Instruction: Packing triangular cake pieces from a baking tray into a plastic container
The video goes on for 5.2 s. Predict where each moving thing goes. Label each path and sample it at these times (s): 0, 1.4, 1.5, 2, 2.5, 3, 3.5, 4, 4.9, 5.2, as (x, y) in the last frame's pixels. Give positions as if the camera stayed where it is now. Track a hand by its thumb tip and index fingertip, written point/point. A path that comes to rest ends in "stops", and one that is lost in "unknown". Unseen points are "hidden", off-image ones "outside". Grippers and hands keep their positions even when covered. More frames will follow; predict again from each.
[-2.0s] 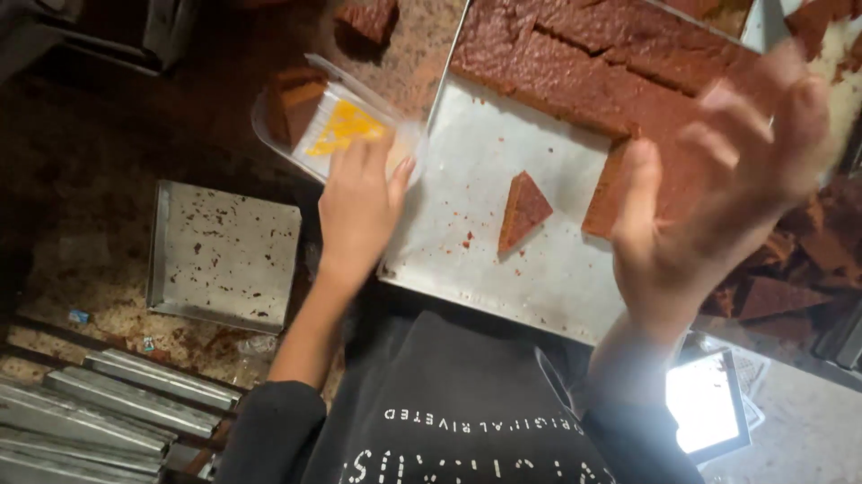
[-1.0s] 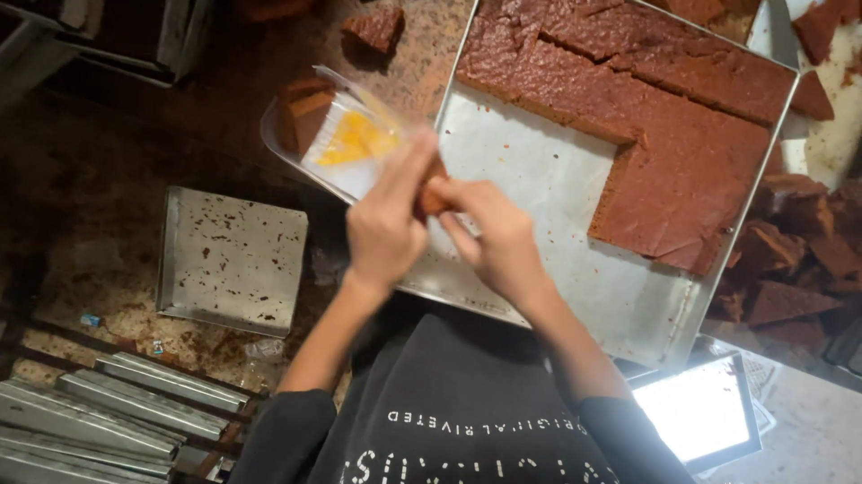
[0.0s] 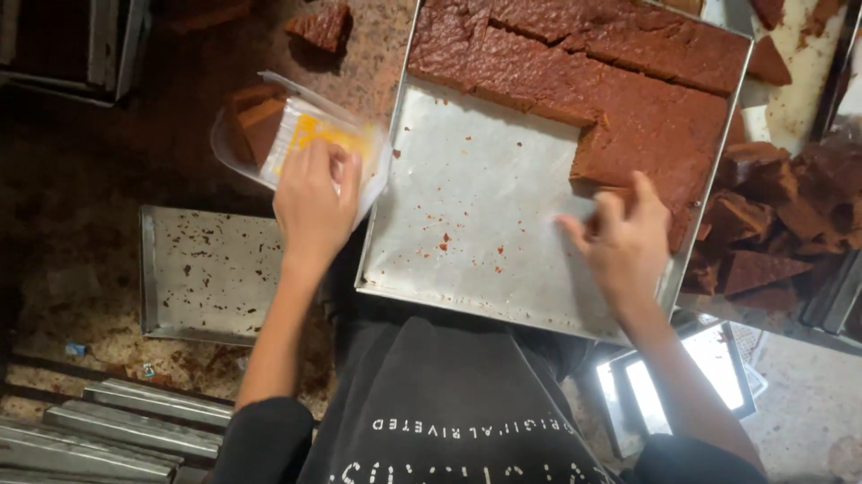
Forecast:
triangular cake piece: (613, 199) (476, 218) (475, 216) (452, 235) (501, 181) (392, 193) (484, 266) hidden hidden hidden
triangular cake piece: hidden (485, 203) (485, 203) (485, 203) (485, 203) (485, 203) (485, 203) (494, 197) (379, 183) (429, 160)
clear plastic bag: hidden (322, 151) (320, 152) (321, 149) (311, 143) (344, 137) (464, 280) hidden hidden hidden
clear plastic bag: hidden hidden hidden hidden hidden hidden hidden (321, 149) (348, 131) (448, 168)
left hand: (356, 152)/(342, 167) (338, 196)/(272, 185) (343, 199)/(285, 190) (366, 160)/(341, 177) (349, 164)/(345, 157) (379, 182)/(387, 131) (442, 267)/(458, 250) (372, 158)/(333, 184) (379, 184)/(386, 118) (461, 254)/(485, 239)
right hand: (566, 214)/(601, 204) (470, 228)/(510, 217) (469, 227)/(509, 216) (449, 247)/(482, 228) (508, 194)/(534, 177) (405, 229)/(391, 196) (480, 224)/(464, 216) (481, 198)/(515, 187) (398, 202)/(383, 198) (456, 177)/(475, 157)

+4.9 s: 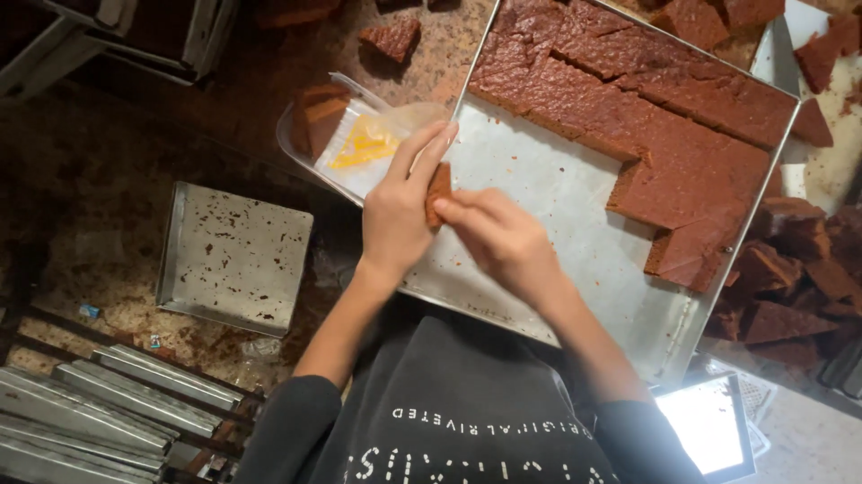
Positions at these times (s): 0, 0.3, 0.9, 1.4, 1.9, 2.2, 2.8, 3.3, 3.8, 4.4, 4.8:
triangular cake piece: (439, 192) (488, 177) hidden hidden hidden hidden hidden hidden hidden hidden hidden
triangular cake piece: hidden hidden (641, 181) (555, 209) (512, 216) (513, 210) hidden hidden hidden hidden hidden
triangular cake piece: hidden hidden hidden hidden (568, 227) (568, 227) (568, 227) (559, 211) (430, 189) hidden hidden
clear plastic bag: (411, 141) (501, 187) hidden hidden hidden hidden hidden hidden hidden hidden hidden
clear plastic bag: hidden hidden (375, 149) (374, 148) (477, 176) (525, 220) (609, 109) hidden hidden hidden hidden
clear plastic bag: hidden hidden hidden hidden hidden hidden hidden (373, 146) (399, 148) hidden hidden
left hand: (429, 193)/(450, 134) (504, 268)/(530, 257) (423, 164)/(384, 189) (380, 183)/(400, 171) (472, 216)/(516, 167) (505, 245)/(540, 223) (453, 214)/(457, 201) (400, 166)/(385, 173) (398, 193)/(426, 138) (432, 196)/(443, 178) (420, 157)/(384, 184)
right hand: (449, 213)/(436, 206) (506, 196)/(526, 180) (589, 195)/(621, 188) (567, 233)/(596, 233) (500, 247)/(530, 217) (534, 257)/(556, 223) (613, 219)/(621, 206) (541, 216)/(564, 211) (441, 219)/(431, 200) (637, 174)/(635, 108) (629, 255)/(664, 252)

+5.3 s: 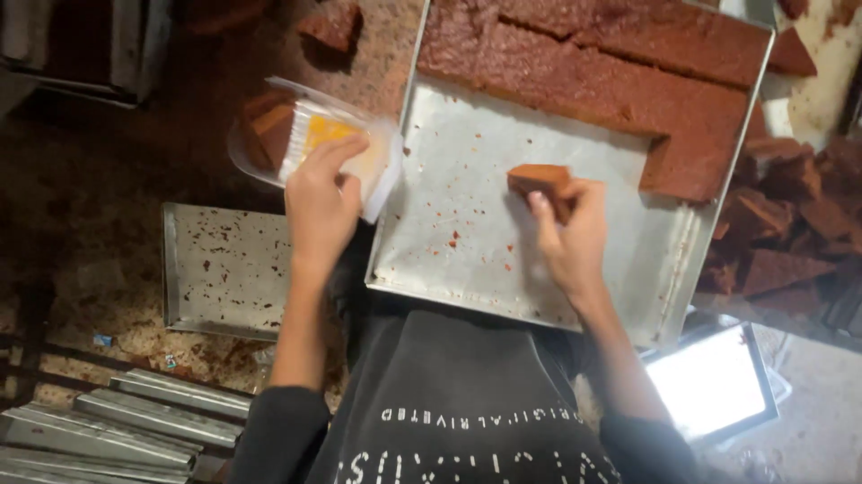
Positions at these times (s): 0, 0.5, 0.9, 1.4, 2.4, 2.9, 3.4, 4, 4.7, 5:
triangular cake piece: (539, 183) (462, 217) (466, 226) hidden hidden hidden hidden hidden hidden hidden
triangular cake piece: hidden (507, 221) (507, 221) (512, 191) (474, 76) hidden hidden hidden hidden hidden
triangular cake piece: hidden hidden hidden hidden hidden hidden (491, 214) (478, 180) (492, 187) (399, 200)
clear plastic bag: (339, 145) (426, 169) (487, 229) hidden hidden hidden hidden hidden hidden hidden
clear plastic bag: hidden hidden hidden (334, 143) (469, 101) hidden hidden hidden hidden hidden
left hand: (345, 174)/(364, 143) (444, 205)/(473, 155) (494, 303)/(527, 278) (385, 151)/(345, 183) (411, 203)/(417, 170) (445, 248)/(436, 241) (368, 217)/(370, 220) (367, 190)/(363, 181) (336, 181)/(324, 176) (343, 193)/(360, 163)
right hand: (549, 199)/(574, 191) (471, 232)/(468, 204) (491, 218)/(482, 192) (492, 190)/(526, 158) (483, 77)/(511, 16) outside (466, 224)/(470, 193) (466, 209)/(468, 174) (507, 197)/(515, 178) (420, 219)/(434, 174)

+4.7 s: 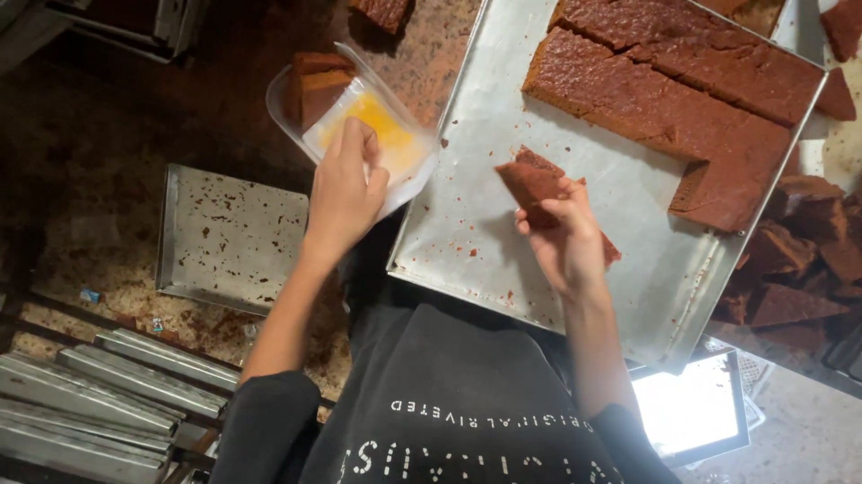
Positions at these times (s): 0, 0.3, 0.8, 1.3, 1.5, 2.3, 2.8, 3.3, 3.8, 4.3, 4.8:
triangular cake piece: (531, 190) (443, 191) (445, 179) hidden hidden hidden hidden hidden hidden hidden hidden
triangular cake piece: (539, 163) (539, 163) (539, 163) (539, 163) (531, 172) (426, 159) (467, 137) hidden hidden hidden hidden
triangular cake piece: hidden (560, 213) (560, 213) (560, 213) (560, 213) (560, 213) (560, 213) (565, 207) (540, 193) (622, 272) (565, 167)
clear plastic bag: (370, 137) (367, 133) (391, 135) hidden hidden hidden hidden hidden hidden hidden hidden
clear plastic bag: hidden hidden hidden (363, 133) (361, 131) (359, 124) (480, 184) hidden hidden hidden hidden
left hand: (375, 163)/(367, 157) (380, 177)/(404, 148) (422, 173)/(454, 119) (412, 165)/(402, 166) (423, 155)/(376, 177) (389, 163)/(403, 141) (464, 223)/(500, 205) (418, 157)/(387, 173) (398, 165)/(380, 154) (413, 167)/(395, 164) (382, 161)/(376, 148)
right hand: (545, 202)/(555, 183) (462, 213)/(483, 169) (455, 203)/(449, 185) (594, 126)/(637, 49) (519, 165)/(558, 145) (445, 192)/(443, 172) (490, 170)/(503, 145) (544, 213)/(587, 176) (555, 192)/(563, 183) (635, 268)/(649, 261) (582, 172)/(607, 165)

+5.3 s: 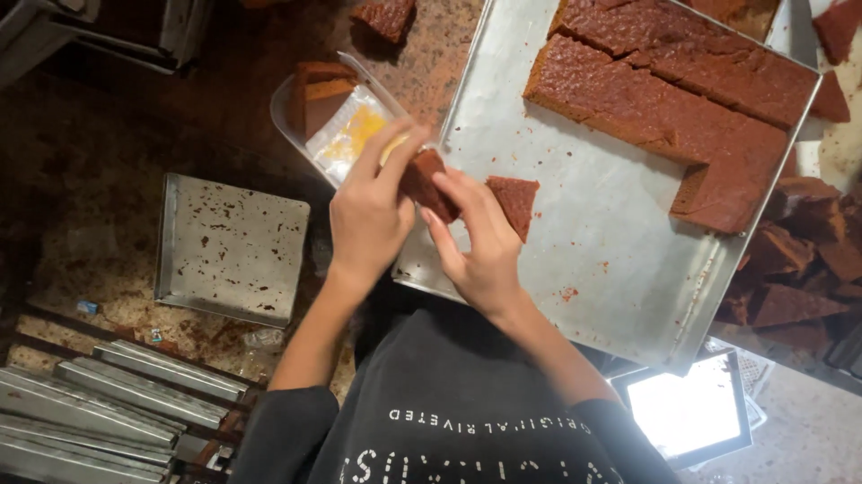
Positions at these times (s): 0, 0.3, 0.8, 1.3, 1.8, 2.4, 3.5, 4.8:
triangular cake piece: (428, 183) (444, 169) (438, 155) (582, 180) (611, 307) (644, 346) hidden hidden
clear plastic bag: (377, 141) (367, 136) (451, 170) (569, 186) (602, 302) (689, 344) hidden hidden
clear plastic bag: hidden hidden hidden hidden hidden (538, 287) (347, 125) hidden
left hand: (397, 188)/(423, 140) (380, 187)/(401, 160) (443, 223)/(476, 189) (473, 199)/(465, 165) (521, 267)/(533, 212) (527, 251)/(528, 247) (334, 160)/(341, 161) (425, 186)/(407, 171)
right hand: (429, 210)/(442, 178) (457, 207)/(479, 177) (452, 171)/(470, 139) (632, 171)/(630, 157) (637, 268)/(610, 277) (659, 288)/(622, 298) (497, 189)/(527, 156) (596, 94)/(629, 2)

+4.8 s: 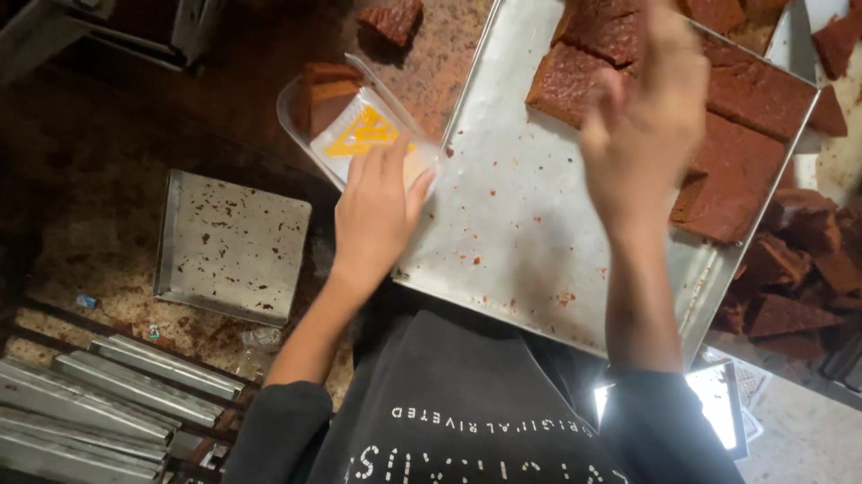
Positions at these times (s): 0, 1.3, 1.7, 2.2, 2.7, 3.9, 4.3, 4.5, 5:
triangular cake piece: hidden (461, 193) (567, 178) hidden hidden hidden hidden hidden hidden
triangular cake piece: hidden (522, 173) (522, 173) (519, 179) (517, 208) (478, 137) hidden hidden hidden
triangular cake piece: hidden hidden hidden hidden hidden (584, 14) (584, 14) (587, 13) (576, 123)
clear plastic bag: (368, 140) (413, 141) (540, 201) hidden hidden hidden hidden hidden hidden
clear plastic bag: hidden hidden hidden (367, 141) (371, 139) (499, 163) hidden hidden hidden
left hand: (426, 184)/(408, 169) (445, 190)/(473, 142) (472, 229)/(479, 217) (413, 167)/(390, 180) (416, 153)/(375, 178) (486, 244)/(533, 226) (417, 178)/(404, 172) (424, 171)/(378, 197) (390, 173)/(389, 172)
right hand: (596, 96)/(629, 6) (466, 227)/(469, 193) (580, 192)/(568, 165) (504, 171)/(540, 173) (514, 199)/(544, 196) (500, 173)/(525, 160) (578, 20)/outside (529, 42)/(564, 33) (599, 110)/(625, 122)

